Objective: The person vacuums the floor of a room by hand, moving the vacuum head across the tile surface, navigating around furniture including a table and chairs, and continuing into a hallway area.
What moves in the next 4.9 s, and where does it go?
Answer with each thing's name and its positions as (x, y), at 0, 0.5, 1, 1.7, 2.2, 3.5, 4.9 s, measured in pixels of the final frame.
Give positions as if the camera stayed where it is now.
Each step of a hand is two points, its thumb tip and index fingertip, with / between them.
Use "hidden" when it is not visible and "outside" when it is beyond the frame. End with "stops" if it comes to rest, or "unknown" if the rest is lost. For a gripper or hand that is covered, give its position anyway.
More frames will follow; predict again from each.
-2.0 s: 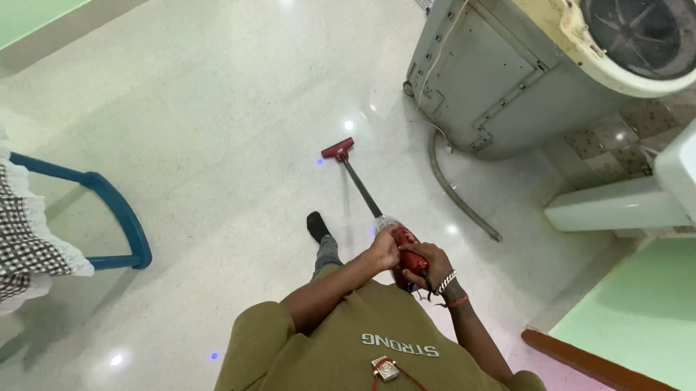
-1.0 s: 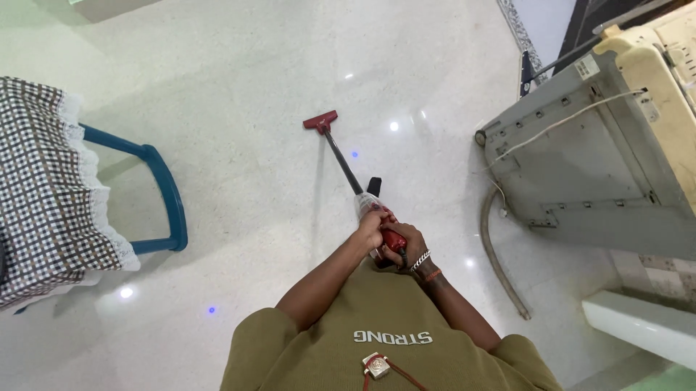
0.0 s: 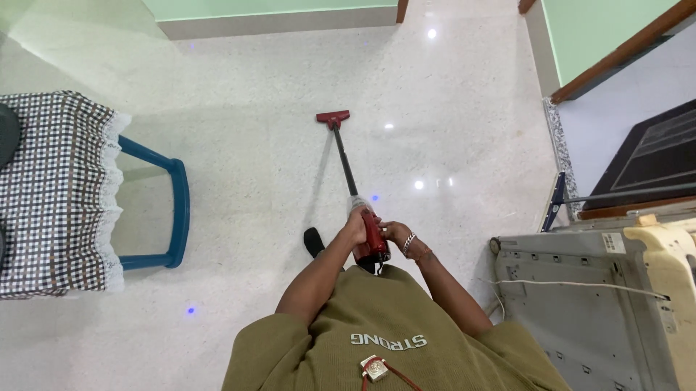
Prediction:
red stick vacuum cleaner: (352, 190) (339, 155) (326, 130) (312, 119) (300, 114) (280, 43) (265, 56)
left hand: (364, 204)/(374, 213) (353, 173)/(365, 183) (348, 154)/(354, 164) (329, 139)/(334, 155) (322, 127)/(322, 145) (304, 58)/(311, 78) (288, 75)/(294, 91)
right hand: (380, 233)/(374, 224) (346, 188)/(345, 196) (343, 158)/(341, 175) (327, 143)/(322, 160) (300, 151)/(306, 158) (307, 94)/(309, 105) (278, 107)/(278, 114)

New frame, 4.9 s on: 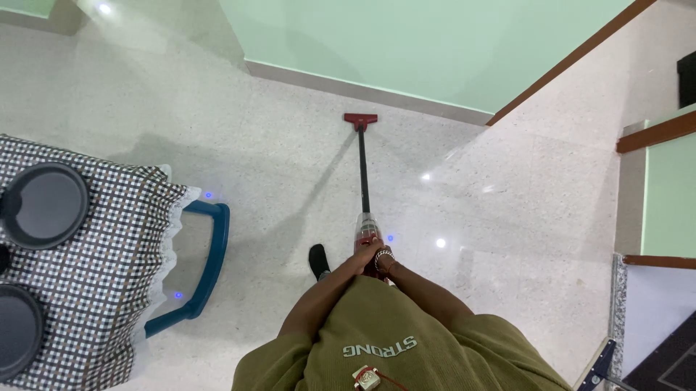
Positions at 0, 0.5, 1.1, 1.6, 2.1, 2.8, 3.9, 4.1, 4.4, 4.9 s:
red stick vacuum cleaner: (365, 203) (339, 183) (323, 170) (320, 189) (333, 212) (343, 295) outside outside outside outside
left hand: (387, 241)/(384, 246) (356, 218)/(355, 225) (337, 201)/(338, 209) (337, 222)/(336, 235) (362, 241)/(367, 249) (386, 310)/(392, 306) outside outside/(342, 390) outside outside
right hand: (364, 270)/(360, 267) (333, 251)/(330, 247) (314, 239)/(312, 234) (316, 251)/(314, 244) (349, 277)/(343, 266) (402, 325)/(387, 314) outside outside outside outside

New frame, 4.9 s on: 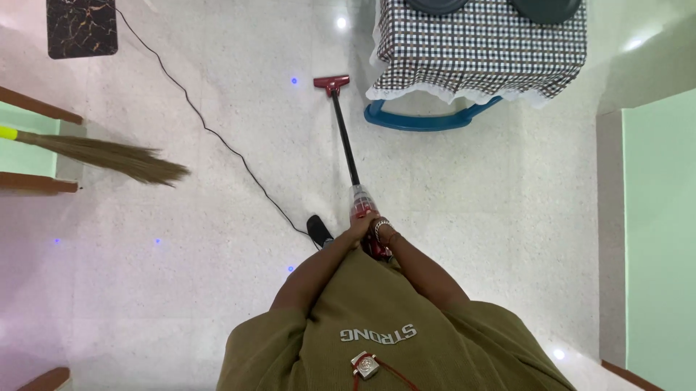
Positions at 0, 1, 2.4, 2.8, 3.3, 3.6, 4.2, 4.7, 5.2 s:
red stick vacuum cleaner: (353, 176) (323, 51) outside outside outside outside outside outside outside
left hand: (380, 211)/(383, 218) (339, 75)/(342, 90) outside outside outside outside outside outside outside
right hand: (372, 240)/(365, 232) (323, 115)/(321, 108) outside outside outside outside outside outside outside

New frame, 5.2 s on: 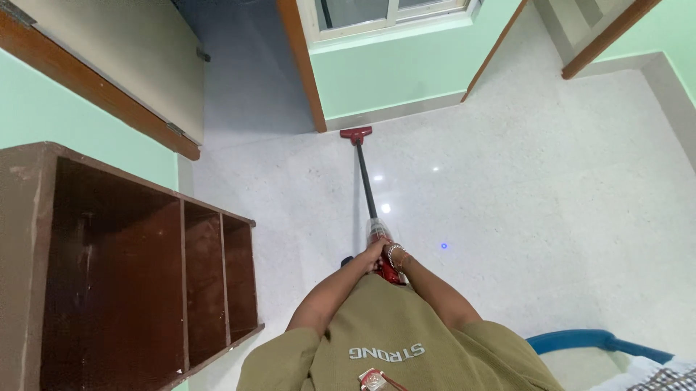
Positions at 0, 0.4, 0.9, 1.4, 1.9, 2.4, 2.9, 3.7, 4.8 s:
red stick vacuum cleaner: (372, 210) (370, 209) (401, 246) (418, 291) (420, 376) outside outside outside outside
left hand: (390, 238)/(395, 246) (388, 237)/(392, 243) (429, 278)/(433, 292) (448, 334)/(450, 340) outside outside outside outside outside
right hand: (369, 251)/(370, 258) (378, 239)/(371, 248) (415, 293)/(412, 302) (431, 338)/(431, 349) outside outside outside outside outside

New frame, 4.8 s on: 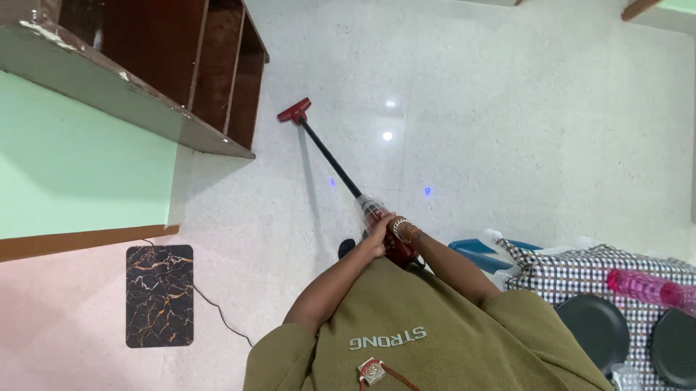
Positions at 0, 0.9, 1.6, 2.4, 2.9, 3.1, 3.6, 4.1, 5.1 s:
red stick vacuum cleaner: (352, 188) (348, 163) (399, 129) (380, 78) (411, 82) (429, 79) (478, 62) (492, 65) (536, 25)
left hand: (394, 211)/(395, 221) (387, 183)/(383, 193) (423, 161)/(417, 173) (393, 117)/(383, 128) (405, 108)/(405, 120) (426, 128)/(421, 114) (468, 92)/(457, 99) (481, 102)/(475, 104) (532, 53)/(526, 65)
right hand: (381, 238)/(387, 236) (366, 202)/(372, 206) (392, 179)/(396, 188) (385, 109)/(373, 119) (398, 119)/(416, 121) (413, 107)/(417, 104) (462, 81)/(450, 82) (466, 102)/(473, 93) (522, 54)/(528, 65)

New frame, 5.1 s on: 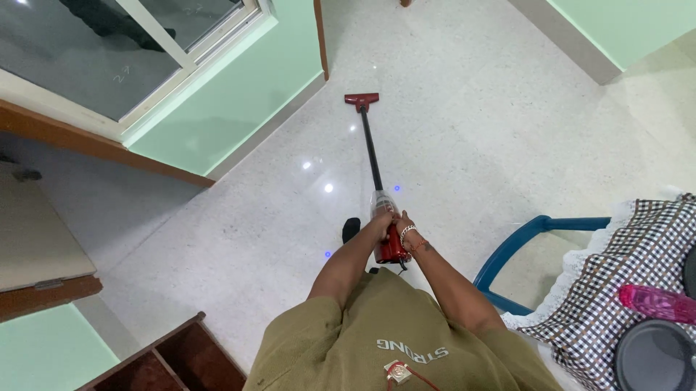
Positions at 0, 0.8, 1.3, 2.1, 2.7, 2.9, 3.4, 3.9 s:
red stick vacuum cleaner: (377, 182) (367, 163) (373, 166) (422, 112) (457, 88) (465, 70) (487, 5) outside
left hand: (398, 210)/(402, 217) (378, 185)/(383, 193) (385, 193)/(387, 204) (418, 132)/(424, 137) (459, 109)/(461, 119) (463, 90)/(465, 100) (481, 27)/(482, 36) (485, 7)/(487, 16)
right hand: (393, 220)/(403, 209) (374, 192)/(377, 190) (381, 208)/(382, 193) (419, 142)/(417, 132) (455, 118)/(448, 119) (462, 95)/(459, 97) (481, 28)/(477, 28) (482, 5)/(478, 6)

